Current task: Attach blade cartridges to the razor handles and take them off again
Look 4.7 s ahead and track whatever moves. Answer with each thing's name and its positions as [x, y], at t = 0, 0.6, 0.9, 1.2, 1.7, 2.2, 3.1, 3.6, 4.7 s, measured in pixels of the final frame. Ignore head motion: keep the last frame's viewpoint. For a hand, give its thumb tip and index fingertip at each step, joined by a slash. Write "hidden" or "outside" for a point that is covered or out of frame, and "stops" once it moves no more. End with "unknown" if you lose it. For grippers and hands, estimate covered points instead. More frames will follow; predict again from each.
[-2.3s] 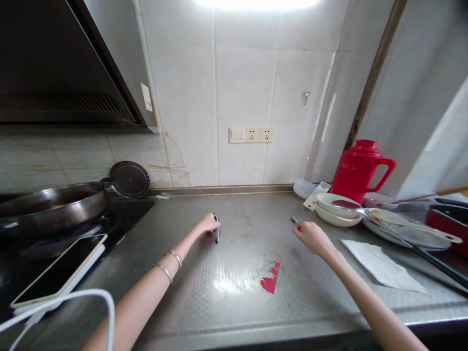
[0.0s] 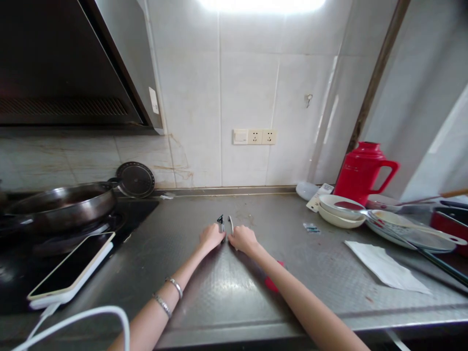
clear case of spare cartridges: [312, 228] [312, 228] [312, 228] [312, 227] [271, 222] [241, 226] stops
left hand: [224, 233]/[219, 237] [225, 234]/[220, 239] [222, 229]/[217, 237] [217, 226]/[214, 234] [212, 226]/[210, 233] [211, 227]/[211, 233] [208, 225]/[208, 230] [197, 221]/[196, 226] [226, 226]/[220, 231]
right hand: [230, 234]/[235, 236] [296, 223]/[291, 217] [321, 234]/[310, 221] [319, 233]/[310, 222] [275, 228]/[270, 215] [245, 232]/[241, 220] [253, 218]/[256, 222] [268, 218]/[270, 224] [268, 218]/[270, 224]

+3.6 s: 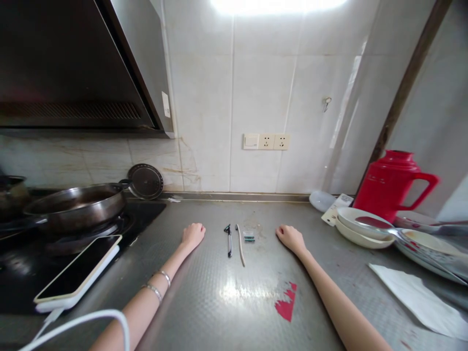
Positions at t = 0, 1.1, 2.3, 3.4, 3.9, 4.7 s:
black and silver razor handle: [230, 243] [230, 242] [220, 230] [221, 230] [223, 221] [235, 224]
dark razor blade cartridge: [227, 228] [228, 226] [221, 217] [224, 220] [226, 211] [239, 216]
left hand: [203, 228]/[202, 232] [233, 236]/[226, 240] [220, 219]/[224, 227] [224, 218]/[224, 230] [225, 215]/[225, 228] [236, 222]/[234, 235]
right hand: [279, 230]/[281, 236] [279, 230]/[281, 236] [279, 230]/[281, 237] [278, 230]/[281, 237] [274, 226]/[278, 234] [243, 217]/[238, 219]

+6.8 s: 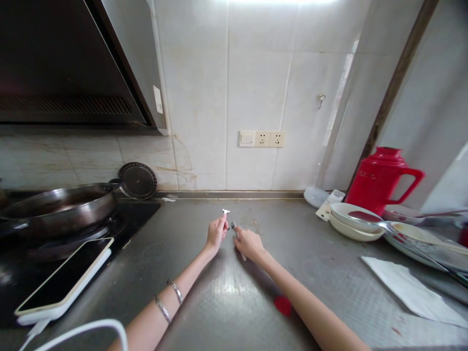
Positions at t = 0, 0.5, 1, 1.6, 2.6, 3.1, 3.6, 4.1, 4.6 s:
black and silver razor handle: [224, 218] [227, 222] [232, 223] [234, 226] stops
white toothbrush: [239, 241] [252, 213] [254, 213] [253, 214] [254, 218] stops
left hand: [225, 215]/[227, 228] [228, 219]/[234, 222] [236, 226]/[233, 224] [238, 228]/[233, 226] [241, 230]/[236, 229] stops
right hand: [239, 239]/[236, 230] [257, 221]/[252, 215] [261, 220]/[254, 215] [259, 218]/[253, 215] [258, 219]/[253, 219] stops

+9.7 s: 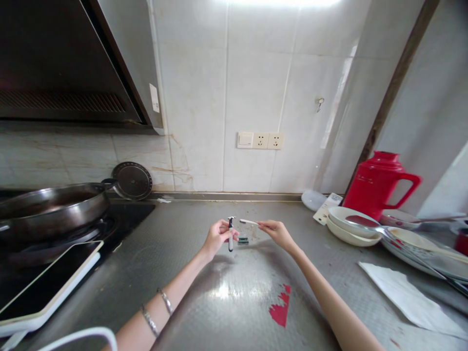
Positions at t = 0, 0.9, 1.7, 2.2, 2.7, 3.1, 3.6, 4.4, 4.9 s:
black and silver razor handle: [231, 234] [222, 222] [219, 222] [216, 223] [218, 221] [221, 224] [221, 224] [219, 220] [227, 223]
white toothbrush: [257, 224] [240, 236] [233, 230] [232, 234] [238, 232] [241, 231] [236, 233] [251, 210] [245, 211]
left hand: [236, 230]/[230, 230] [227, 224]/[228, 225] [223, 224]/[223, 227] [221, 223]/[223, 227] [222, 224]/[223, 228] [225, 226]/[225, 231] [224, 226]/[225, 230] [222, 220]/[226, 219] [229, 224]/[229, 230]
right hand: [261, 227]/[256, 224] [240, 242]/[239, 227] [232, 234]/[233, 221] [232, 239]/[232, 224] [235, 238]/[236, 225] [239, 238]/[240, 224] [235, 239]/[237, 226] [254, 206]/[249, 221] [248, 205]/[252, 219]

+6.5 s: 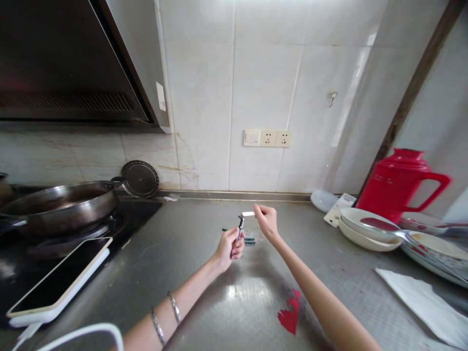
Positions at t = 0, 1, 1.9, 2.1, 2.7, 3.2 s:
black and silver razor handle: [239, 232] [236, 223] [238, 233] [237, 231] [235, 228] [233, 226]
white toothbrush: [254, 214] [261, 207] [255, 218] [250, 217] [255, 216] [255, 211]
left hand: [241, 228]/[243, 236] [240, 227]/[242, 228] [244, 234]/[244, 237] [243, 233]/[244, 236] [242, 231]/[241, 232] [239, 227]/[238, 228]
right hand: [257, 208]/[262, 220] [264, 204]/[267, 214] [258, 207]/[269, 217] [253, 207]/[265, 217] [255, 207]/[267, 217] [253, 212]/[251, 214]

